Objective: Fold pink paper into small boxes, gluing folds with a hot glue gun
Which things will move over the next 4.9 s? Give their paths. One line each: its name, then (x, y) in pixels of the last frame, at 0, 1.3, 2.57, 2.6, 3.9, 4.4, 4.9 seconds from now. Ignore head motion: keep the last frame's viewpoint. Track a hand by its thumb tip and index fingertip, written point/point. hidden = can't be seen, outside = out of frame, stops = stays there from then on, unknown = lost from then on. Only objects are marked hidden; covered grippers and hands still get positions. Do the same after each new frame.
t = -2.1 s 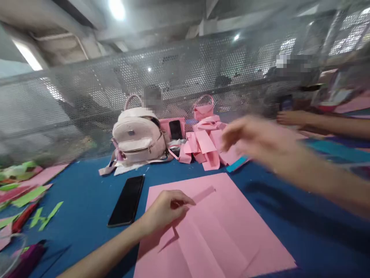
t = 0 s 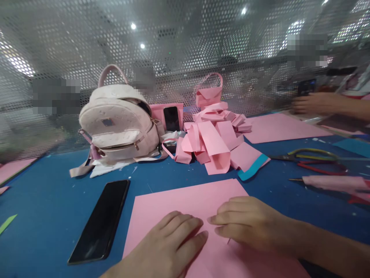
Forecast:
creased pink paper sheet: (223, 256) (228, 267) outside outside outside outside outside
left hand: (195, 251)/(209, 234) (196, 257)/(212, 239) outside/(200, 241) outside/(198, 240) outside/(193, 250) outside/(201, 262) outside
right hand: (226, 232)/(217, 234) (233, 249)/(223, 245) (233, 221)/(225, 205) (235, 219)/(227, 204) (262, 241)/(224, 214) (261, 250)/(236, 236) (259, 254)/(242, 240)

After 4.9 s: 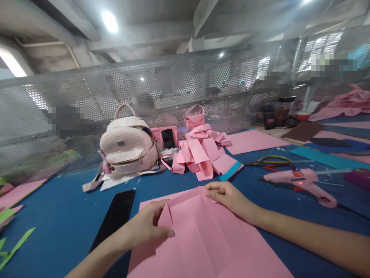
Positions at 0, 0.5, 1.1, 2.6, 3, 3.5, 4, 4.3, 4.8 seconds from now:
creased pink paper sheet: (201, 232) (205, 238) (197, 264) (197, 270) (197, 275) (199, 273) (199, 268) outside (200, 277)
left hand: (175, 238)/(187, 208) (176, 258)/(188, 215) (183, 221)/(177, 236) (184, 232)/(174, 246) (182, 233)/(172, 248) (183, 232)/(172, 247) (185, 230)/(180, 241) (187, 234)/(180, 248) (184, 231)/(180, 241)
right hand: (204, 194)/(203, 197) (203, 196)/(209, 202) (187, 230)/(192, 235) (181, 233)/(190, 234) (184, 230)/(194, 230) (187, 225)/(199, 225) (191, 224)/(197, 225) (184, 240)/(191, 238) (191, 232)/(197, 231)

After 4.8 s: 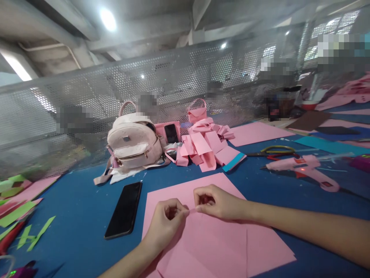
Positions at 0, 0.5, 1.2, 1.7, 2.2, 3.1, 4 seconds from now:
creased pink paper sheet: (206, 245) (208, 243) (207, 236) (205, 235) (208, 235) (205, 237) (205, 243)
left hand: (190, 209)/(187, 217) (191, 209)/(188, 217) (189, 205)/(189, 210) (190, 202)/(184, 212) (190, 201)/(190, 210) (188, 205)/(176, 221) (192, 207)/(190, 223)
right hand: (197, 209)/(203, 209) (202, 207)/(207, 208) (198, 199)/(201, 198) (196, 199)/(201, 199) (199, 197)/(203, 197) (202, 194)/(206, 194) (195, 209)/(203, 209)

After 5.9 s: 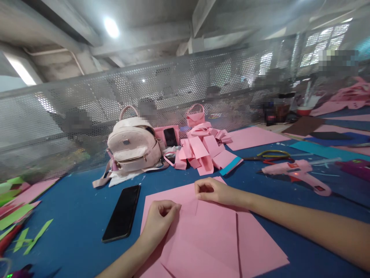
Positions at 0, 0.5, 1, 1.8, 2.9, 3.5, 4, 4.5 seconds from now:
creased pink paper sheet: (200, 237) (200, 235) (202, 238) (196, 231) (202, 235) (199, 233) (195, 233) (195, 229)
left hand: (181, 204)/(179, 219) (181, 203)/(180, 219) (182, 206)/(182, 219) (178, 201)/(175, 215) (186, 209)/(187, 215) (178, 202)/(180, 199) (178, 203)/(180, 201) (179, 205)/(179, 197)
right hand: (196, 199)/(203, 198) (195, 198)/(203, 197) (193, 200)/(197, 202) (196, 190)/(202, 191) (193, 197)/(205, 203) (193, 196)/(192, 192) (193, 200)/(188, 196) (193, 197)/(188, 191)

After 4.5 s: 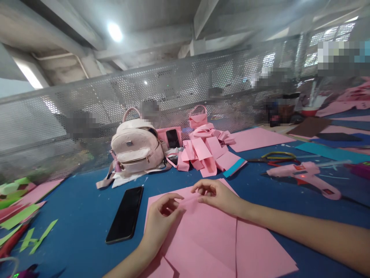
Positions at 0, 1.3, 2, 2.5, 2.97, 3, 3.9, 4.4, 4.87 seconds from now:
creased pink paper sheet: (200, 232) (208, 244) (197, 234) (191, 208) (195, 221) (194, 220) (194, 215) (190, 210) (191, 208)
left hand: (183, 207)/(183, 199) (190, 211)/(191, 207) (182, 201)/(178, 211) (169, 189)/(159, 206) (175, 195)/(167, 208) (176, 197)/(170, 208) (176, 200)/(174, 205) (173, 197)/(174, 197) (176, 201)/(173, 183)
right hand: (197, 199)/(192, 193) (198, 214)/(203, 217) (198, 196)/(203, 203) (202, 175)/(205, 182) (198, 187)/(206, 191) (198, 186)/(207, 190) (200, 181)/(203, 187) (200, 182)/(203, 187) (199, 183)/(198, 182)

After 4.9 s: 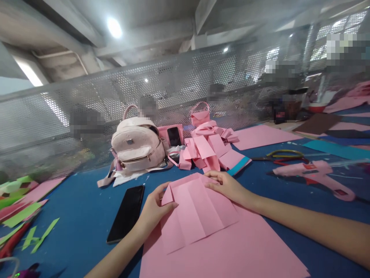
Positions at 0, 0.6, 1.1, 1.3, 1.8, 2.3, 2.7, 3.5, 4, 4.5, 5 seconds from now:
creased pink paper sheet: (195, 210) (198, 206) (194, 200) (192, 197) (193, 198) (192, 206) (192, 209) (195, 204) (194, 205) (195, 207) (196, 217)
left hand: (179, 202)/(175, 183) (179, 198)/(175, 182) (177, 192)/(173, 177) (177, 190)/(173, 176) (175, 186)/(173, 177) (167, 183)/(172, 183) (164, 184)/(156, 199) (165, 183)/(157, 199) (160, 183)/(153, 201) (169, 187)/(170, 182) (172, 196)/(179, 192)
right hand: (203, 183)/(202, 182) (203, 180)/(207, 184) (201, 179)/(208, 181) (200, 178)/(208, 179) (199, 174)/(199, 174) (200, 181)/(196, 172) (202, 180)/(198, 178) (209, 165)/(206, 174) (209, 166)/(207, 175) (206, 171)/(206, 175) (203, 186)/(202, 189)

